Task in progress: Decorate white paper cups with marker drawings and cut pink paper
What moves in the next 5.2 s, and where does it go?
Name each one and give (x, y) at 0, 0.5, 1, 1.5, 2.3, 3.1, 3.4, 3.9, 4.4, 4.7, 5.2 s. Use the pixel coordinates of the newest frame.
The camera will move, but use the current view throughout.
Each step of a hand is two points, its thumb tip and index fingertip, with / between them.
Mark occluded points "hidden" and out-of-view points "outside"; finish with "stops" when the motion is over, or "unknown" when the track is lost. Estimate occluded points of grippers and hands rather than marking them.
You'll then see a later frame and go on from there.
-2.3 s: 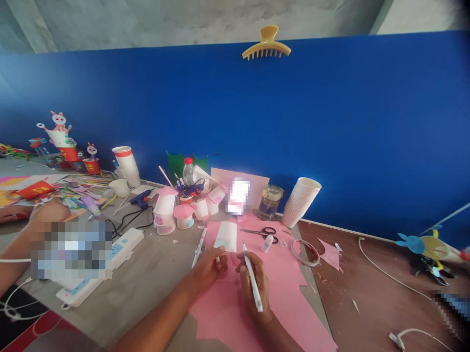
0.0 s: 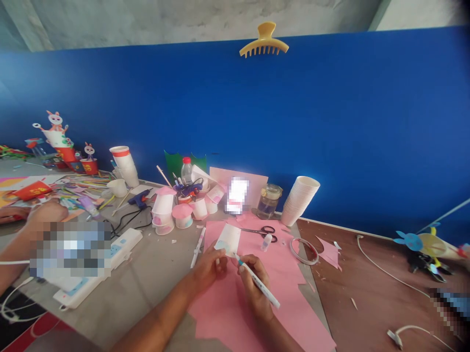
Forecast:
right hand: (242, 264)/(241, 263) (240, 265)/(238, 265) (239, 268)/(238, 270) (240, 264)/(239, 264) (248, 257)/(247, 256) (245, 260)/(245, 255) (245, 261)/(245, 258) (240, 268)/(239, 266) (239, 268)/(237, 267) stops

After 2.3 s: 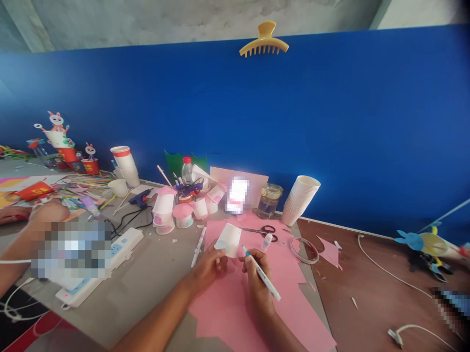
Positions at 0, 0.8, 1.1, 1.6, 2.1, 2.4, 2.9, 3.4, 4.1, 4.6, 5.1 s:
white marker with blue band: (261, 274) (258, 278) (258, 279) (257, 285) (255, 282) stops
left hand: (227, 250)/(227, 250) (223, 248)/(223, 250) (223, 247)/(222, 251) (224, 249)/(225, 251) (224, 246)/(225, 252) (223, 245)/(225, 253) (223, 244)/(223, 255) (222, 243)/(221, 256) stops
right hand: (248, 256)/(248, 255) (246, 259)/(246, 255) (245, 260)/(245, 258) (241, 267)/(239, 265) (239, 267)/(238, 266) (239, 268)/(237, 268) (238, 268)/(234, 268) (239, 267)/(236, 267) (240, 265)/(237, 265) stops

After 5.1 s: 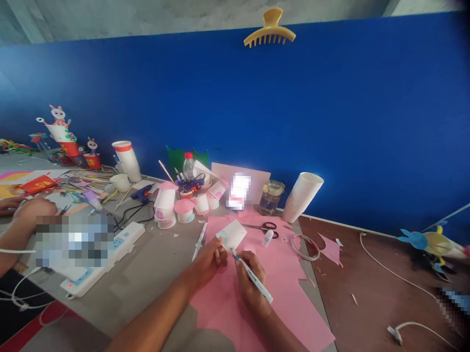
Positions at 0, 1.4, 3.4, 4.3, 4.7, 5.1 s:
left hand: (221, 236)/(220, 253) (221, 234)/(216, 255) (221, 234)/(227, 246) (230, 247)/(237, 248) (230, 246)/(237, 246) (226, 243)/(230, 248)
right hand: (240, 261)/(237, 258) (240, 261)/(237, 261) (249, 256)/(247, 247) (243, 256)/(248, 241) (240, 259)/(246, 242) (240, 260)/(244, 243)

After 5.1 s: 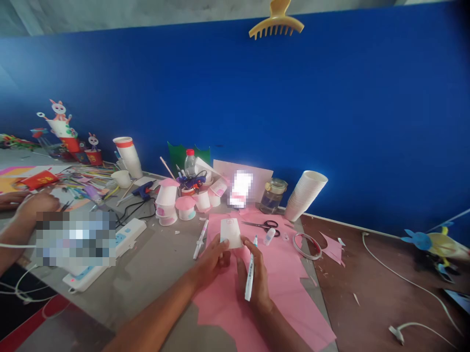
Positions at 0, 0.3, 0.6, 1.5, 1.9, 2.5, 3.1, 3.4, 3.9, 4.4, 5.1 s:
white marker with blue band: (250, 272) (249, 272) (252, 272) (261, 277) (261, 276) (259, 275) (263, 273) stops
left hand: (228, 240)/(232, 245) (226, 239)/(231, 247) (231, 244)/(232, 245) (233, 249)/(234, 245) stops
right hand: (242, 257)/(246, 241) (241, 259)/(244, 241) (244, 258)/(246, 241) (249, 260)/(244, 257) (248, 260)/(243, 258) (247, 258)/(243, 254) (250, 258)/(245, 260) (252, 258)/(248, 256) (250, 254)/(246, 252) (250, 256)/(245, 256) (252, 255)/(247, 252)

